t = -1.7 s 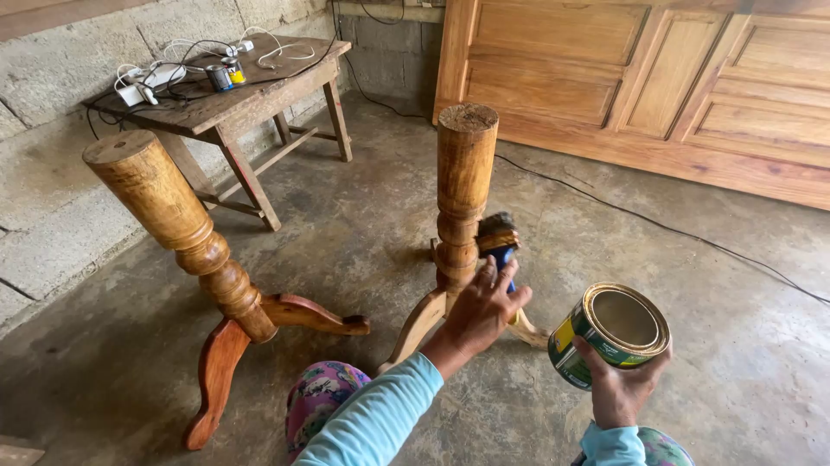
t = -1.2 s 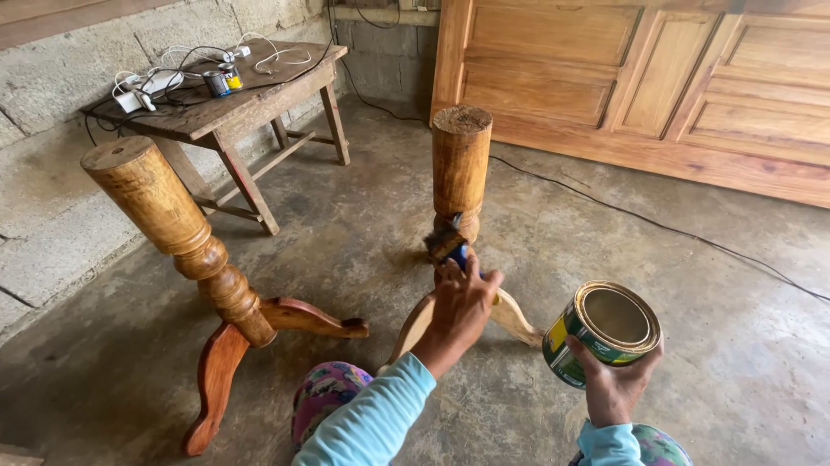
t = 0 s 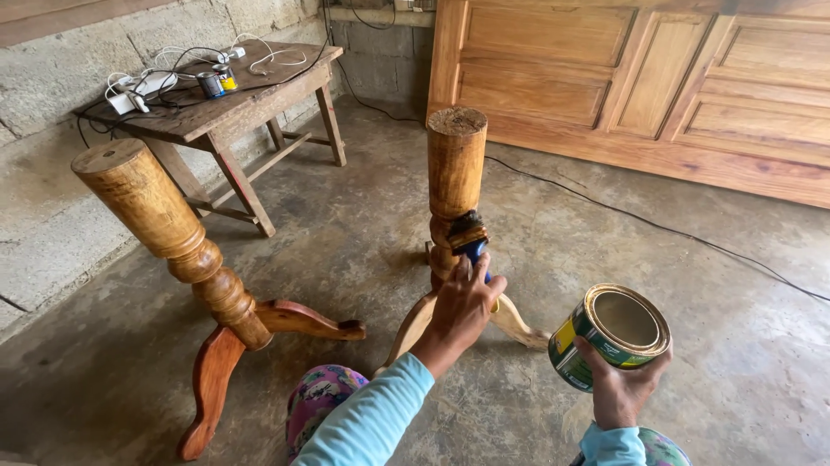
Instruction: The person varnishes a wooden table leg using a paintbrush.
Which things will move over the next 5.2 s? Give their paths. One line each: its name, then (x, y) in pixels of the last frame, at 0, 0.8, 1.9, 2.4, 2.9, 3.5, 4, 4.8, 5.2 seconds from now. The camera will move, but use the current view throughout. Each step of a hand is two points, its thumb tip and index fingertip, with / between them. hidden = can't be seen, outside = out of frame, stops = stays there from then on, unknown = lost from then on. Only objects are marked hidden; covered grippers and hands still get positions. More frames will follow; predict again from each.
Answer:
blue-handled paintbrush: (473, 249) (478, 242) (417, 237) (460, 243) (434, 237) (464, 250) (474, 243) (478, 224) (481, 267)
left hand: (491, 279)/(490, 282) (500, 274)/(502, 274) (439, 271)/(450, 262) (463, 290)/(474, 282) (440, 284)/(458, 266) (463, 298)/(477, 288) (491, 288)/(491, 291) (498, 280)/(499, 277) (501, 293)/(507, 297)

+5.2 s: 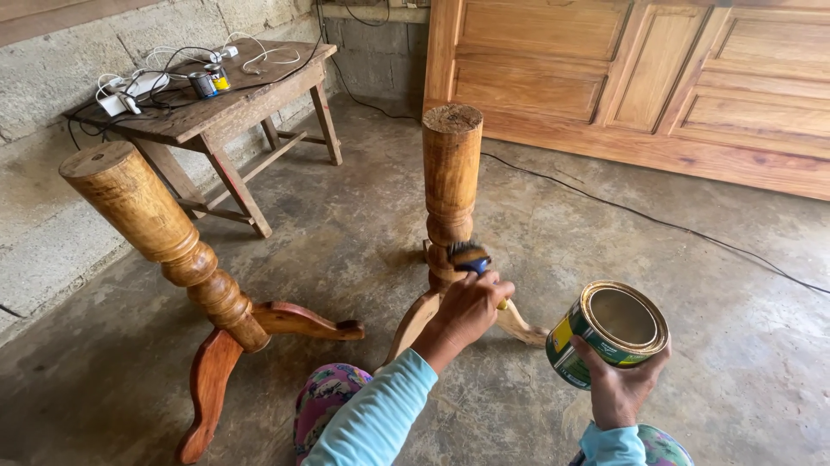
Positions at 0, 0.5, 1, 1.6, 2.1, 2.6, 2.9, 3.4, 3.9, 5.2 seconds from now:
blue-handled paintbrush: (476, 265) (460, 209) (469, 242) (451, 219) (463, 242) (438, 201) (465, 250) (441, 210) (442, 208) (461, 252)
left hand: (497, 291)/(503, 295) (487, 267)/(487, 265) (480, 291)/(492, 278) (464, 261)/(498, 243) (475, 281)/(486, 271) (452, 248)/(461, 234) (473, 282)/(474, 282) (459, 256)/(465, 249) (460, 251)/(466, 249) (464, 293)/(478, 277)

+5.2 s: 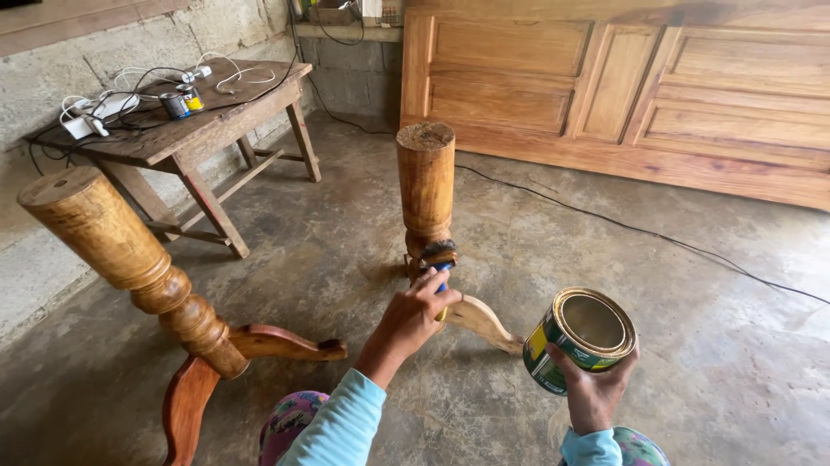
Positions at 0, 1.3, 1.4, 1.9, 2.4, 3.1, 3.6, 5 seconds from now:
blue-handled paintbrush: (440, 268) (424, 233) (441, 249) (429, 227) (457, 271) (441, 279) (426, 237) (453, 268)
left hand: (444, 308)/(458, 292) (443, 280)/(452, 273) (450, 292)/(463, 287) (446, 281)/(453, 269) (461, 307)/(477, 297) (443, 310)/(462, 297) (443, 287)/(450, 280) (452, 315)/(467, 304)

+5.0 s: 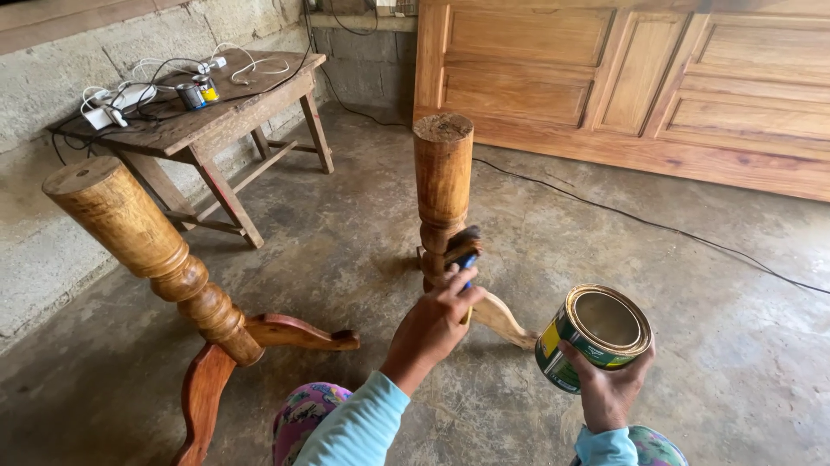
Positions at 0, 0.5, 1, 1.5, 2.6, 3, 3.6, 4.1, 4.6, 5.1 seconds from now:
blue-handled paintbrush: (466, 260) (407, 250) (445, 255) (460, 260) (443, 265) (442, 261) (424, 266) (441, 261) (453, 257) (451, 253)
open green varnish can: (594, 339) (596, 340) (596, 339) (589, 338) (586, 338) (591, 337) (588, 335) (589, 335) (580, 339) (574, 334)
left hand: (464, 307)/(479, 296) (427, 284)/(435, 272) (456, 299)/(464, 289) (471, 299)/(479, 296) (466, 300)/(471, 295) (474, 296)/(472, 297) (461, 300)/(459, 294) (476, 301)/(473, 296) (489, 291)/(486, 293) (476, 289)/(481, 283)
right hand: (565, 344)/(634, 321) (568, 345)/(637, 324) (568, 344)/(637, 324) (561, 344)/(628, 322) (557, 344)/(623, 320) (563, 342)/(631, 321) (559, 342)/(626, 319) (560, 343)/(628, 321) (551, 344)/(619, 320) (547, 344)/(614, 318)

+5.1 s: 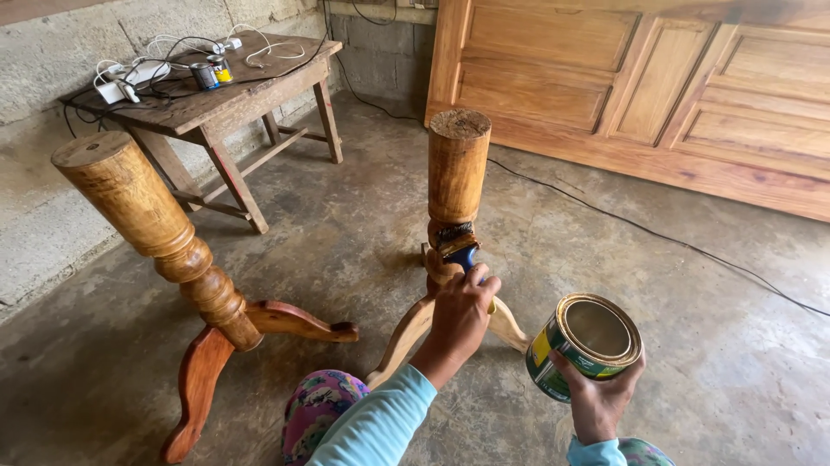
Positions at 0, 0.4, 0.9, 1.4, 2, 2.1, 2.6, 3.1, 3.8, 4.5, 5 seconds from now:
blue-handled paintbrush: (462, 255) (482, 258) (450, 256) (445, 260) (428, 258) (448, 259) (438, 259) (447, 252) (405, 253) (456, 256) (463, 255)
left hand: (485, 294)/(491, 287) (501, 302)/(507, 294) (490, 292)/(488, 287) (486, 291)/(483, 290) (465, 288)/(466, 282) (479, 292)/(482, 286) (455, 291)/(463, 286) (457, 280)/(463, 265) (427, 280)/(431, 267) (476, 292)/(476, 289) (484, 288)/(483, 291)

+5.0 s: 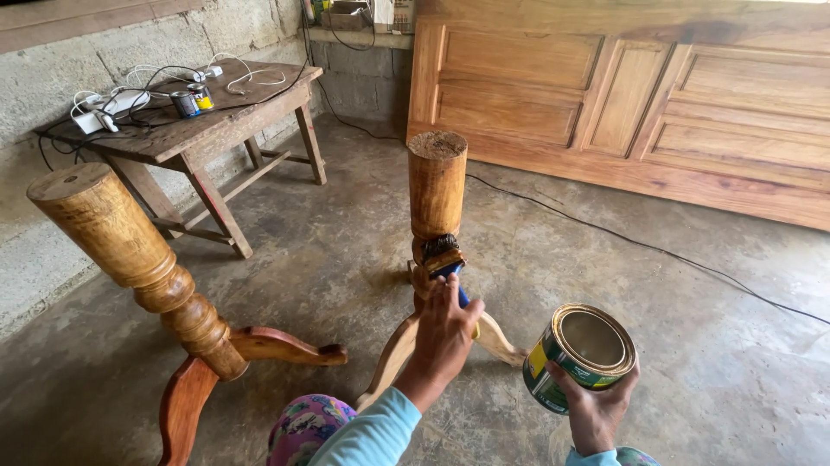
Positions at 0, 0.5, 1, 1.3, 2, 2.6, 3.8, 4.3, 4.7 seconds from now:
blue-handled paintbrush: (447, 271) (453, 272) (402, 273) (441, 276) (434, 279) (393, 274) (462, 264) (419, 279) (467, 266)
left hand: (470, 302)/(469, 305) (483, 303)/(481, 309) (434, 297)/(433, 292) (462, 307)/(466, 301) (453, 313)/(458, 308) (410, 298)/(414, 287) (468, 300)/(473, 290) (444, 307)/(446, 291) (470, 315)/(482, 301)

